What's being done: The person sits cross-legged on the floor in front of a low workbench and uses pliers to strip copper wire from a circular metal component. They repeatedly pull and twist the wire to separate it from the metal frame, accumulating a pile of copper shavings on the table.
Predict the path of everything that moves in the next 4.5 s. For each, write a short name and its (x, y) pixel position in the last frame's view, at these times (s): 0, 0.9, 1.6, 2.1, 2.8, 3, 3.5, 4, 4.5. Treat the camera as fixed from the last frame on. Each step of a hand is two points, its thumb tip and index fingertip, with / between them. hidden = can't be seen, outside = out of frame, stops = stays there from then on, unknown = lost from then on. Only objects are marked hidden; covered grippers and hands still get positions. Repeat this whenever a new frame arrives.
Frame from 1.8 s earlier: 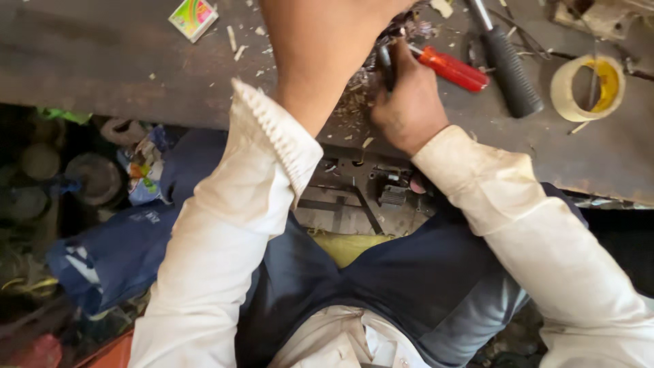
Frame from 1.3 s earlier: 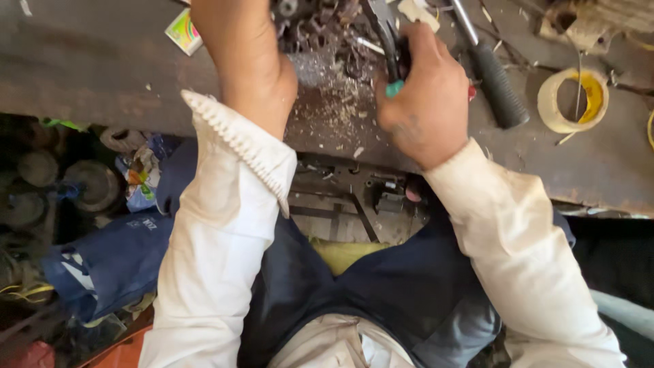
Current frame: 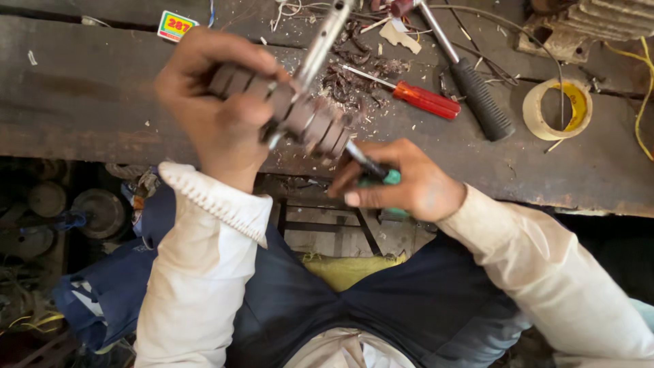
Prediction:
round slotted metal stator with shaft: (283, 108) (244, 66) (263, 83) (283, 106) (268, 110) (268, 110) (268, 110) (268, 110) (280, 101)
green-handled cutting pliers: (372, 168) (428, 97) (494, 101) (499, 105) (429, 104) (441, 91) (418, 114) (560, 143) (409, 137)
left hand: (269, 84)/(260, 63) (138, 50)/(173, 3) (270, 68)/(243, 60) (314, 132)/(295, 124) (364, 152)/(357, 133) (367, 137)/(373, 147) (358, 125)/(384, 152) (258, 48)/(262, 36) (299, 79)/(256, 55)
right hand: (348, 201)/(338, 190) (427, 114)/(426, 100) (472, 129)/(461, 116) (463, 127)/(452, 110) (402, 131)/(407, 121) (493, 88)/(445, 105) (445, 119)/(422, 141) (528, 162)/(490, 153) (431, 137)/(429, 154)

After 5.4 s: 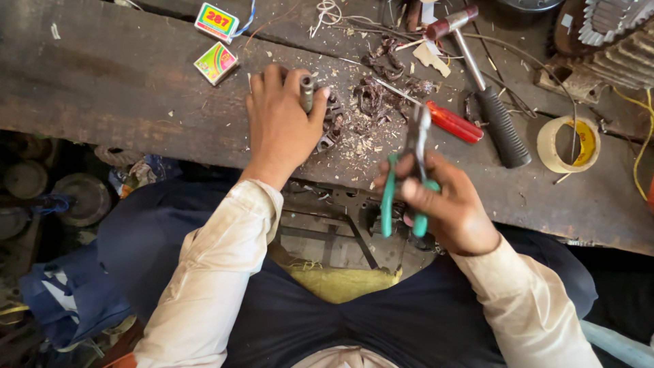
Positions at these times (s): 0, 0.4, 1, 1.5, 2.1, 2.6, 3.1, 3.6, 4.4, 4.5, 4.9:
green-handled cutting pliers: (411, 169) (385, 151) (375, 152) (370, 178) (395, 165) (365, 166) (398, 160) (365, 163) (370, 168) (389, 156) (395, 167)
left hand: (325, 93)/(305, 79) (317, 93)/(304, 79) (317, 95)/(304, 77) (321, 98)/(311, 80) (318, 92)/(309, 80) (321, 97)/(310, 83) (318, 94)/(309, 81) (320, 99)/(310, 82) (324, 104)/(311, 81) (324, 101)/(309, 80) (300, 83)/(293, 62)
right hand: (414, 184)/(409, 176) (405, 184)/(390, 154) (388, 180)/(386, 158) (363, 190)/(375, 203) (388, 189)/(405, 147) (383, 190)/(366, 147) (390, 187)/(379, 146) (388, 190)/(358, 148) (387, 197)/(369, 150) (401, 187)/(400, 145) (407, 201)/(389, 161)

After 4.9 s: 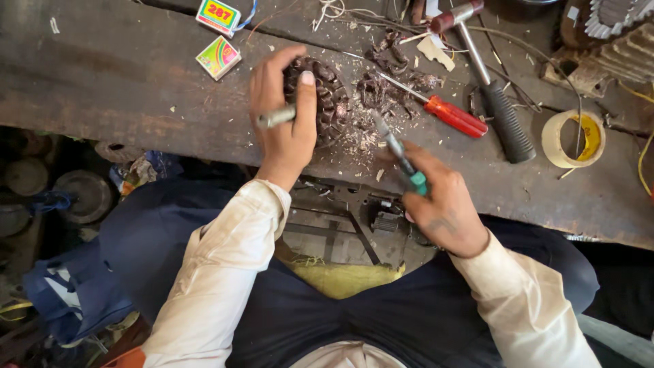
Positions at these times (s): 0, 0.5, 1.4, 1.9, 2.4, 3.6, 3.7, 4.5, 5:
round slotted metal stator with shaft: (312, 102) (311, 106) (337, 116) (327, 107) (335, 102) (331, 98) (330, 102) (332, 106) (341, 106)
green-handled cutting pliers: (402, 162) (364, 200) (383, 207) (355, 211) (408, 140) (411, 131) (409, 132) (400, 145) (395, 145)
left hand: (307, 76)/(299, 54) (300, 107)/(272, 67) (338, 119)/(305, 84) (324, 77)/(299, 55) (339, 87)/(310, 59) (324, 67)/(322, 49) (326, 73)/(326, 53) (333, 79)/(334, 70) (339, 89)/(348, 63)
right hand: (413, 196)/(395, 155) (381, 232)/(343, 206) (389, 255)/(382, 235) (378, 242)/(367, 203) (420, 185)/(414, 139) (434, 149)/(410, 111) (434, 150)/(411, 110) (414, 171)/(401, 132) (407, 195)/(401, 143)

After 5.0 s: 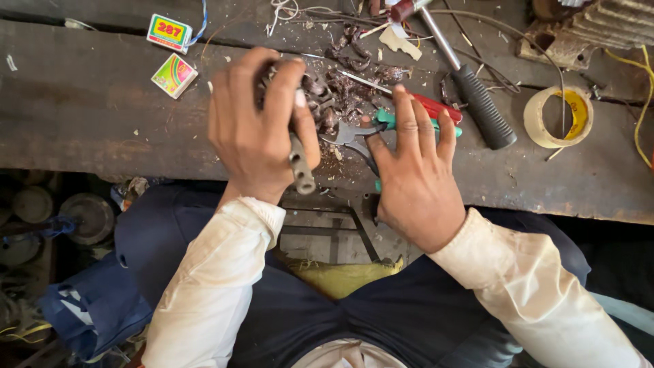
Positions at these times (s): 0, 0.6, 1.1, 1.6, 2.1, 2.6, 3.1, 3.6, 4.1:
round slotted metal stator with shaft: (296, 107) (310, 137) (312, 123) (319, 126) (289, 107) (246, 63) (275, 80) (269, 85) (241, 82)
green-handled cutting pliers: (368, 139) (368, 196) (374, 175) (369, 189) (391, 109) (410, 114) (419, 122) (410, 137) (434, 108)
left hand: (293, 91)/(295, 64) (309, 114)/(325, 105) (311, 99)/(324, 92) (311, 107)/(324, 97) (268, 80)/(263, 52) (206, 50)/(248, 23) (239, 42)/(255, 26) (226, 71)/(233, 30) (190, 68)/(203, 33)
right hand: (386, 189)/(373, 137) (393, 228)/(360, 208) (397, 201)/(372, 172) (397, 226)/(360, 207) (409, 149)/(392, 118) (426, 135)/(416, 114) (432, 141)/(426, 117) (424, 160)/(412, 130) (441, 130)/(440, 107)

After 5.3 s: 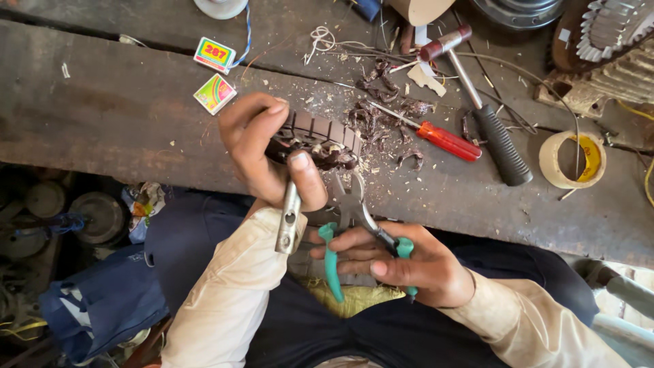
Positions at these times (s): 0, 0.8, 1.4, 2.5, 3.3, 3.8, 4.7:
round slotted metal stator with shaft: (312, 141) (328, 172) (330, 155) (329, 152) (361, 111) (377, 91) (298, 160)
green-handled cutting pliers: (360, 225) (372, 252) (376, 217) (412, 187) (396, 181) (390, 154) (380, 200)
left hand: (306, 151)/(277, 112) (326, 173)/(336, 142) (337, 136)/(350, 124) (298, 196)/(322, 78) (397, 121)/(354, 94) (415, 105)/(360, 37) (220, 61)/(294, 127)
right hand: (377, 265)/(337, 243) (378, 273)/(369, 281) (377, 239)/(384, 223) (410, 219)/(398, 202) (381, 203)/(372, 205) (384, 170)/(389, 159) (375, 232)/(362, 207)

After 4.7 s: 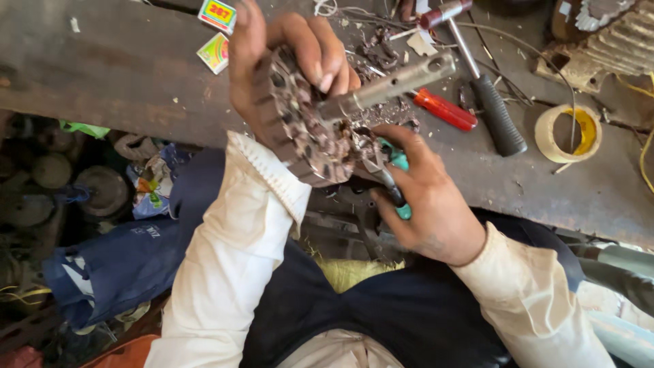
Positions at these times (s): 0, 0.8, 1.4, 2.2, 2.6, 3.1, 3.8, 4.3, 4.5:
round slotted metal stator with shaft: (305, 118) (308, 120) (373, 81) (411, 46) (386, 63) (319, 38) (276, 106) (302, 109) (316, 89)
green-handled cutting pliers: (384, 169) (380, 189) (401, 187) (419, 105) (442, 85) (452, 97) (410, 137) (380, 181) (381, 175)
left hand: (231, 10)/(303, 82) (259, 17)/(321, 81) (409, 80)/(400, 45) (446, 6)/(403, 13) (412, 15)/(385, 13) outside outside/(260, 58) outside/(298, 71) outside/(303, 41)
right hand: (378, 201)/(366, 175) (363, 222)/(348, 195) (381, 206)/(368, 220) (410, 125)/(424, 123) (429, 108)/(437, 102) (436, 120)/(447, 118) (420, 170)/(404, 128) (395, 204)/(379, 173) (392, 209)/(367, 198)

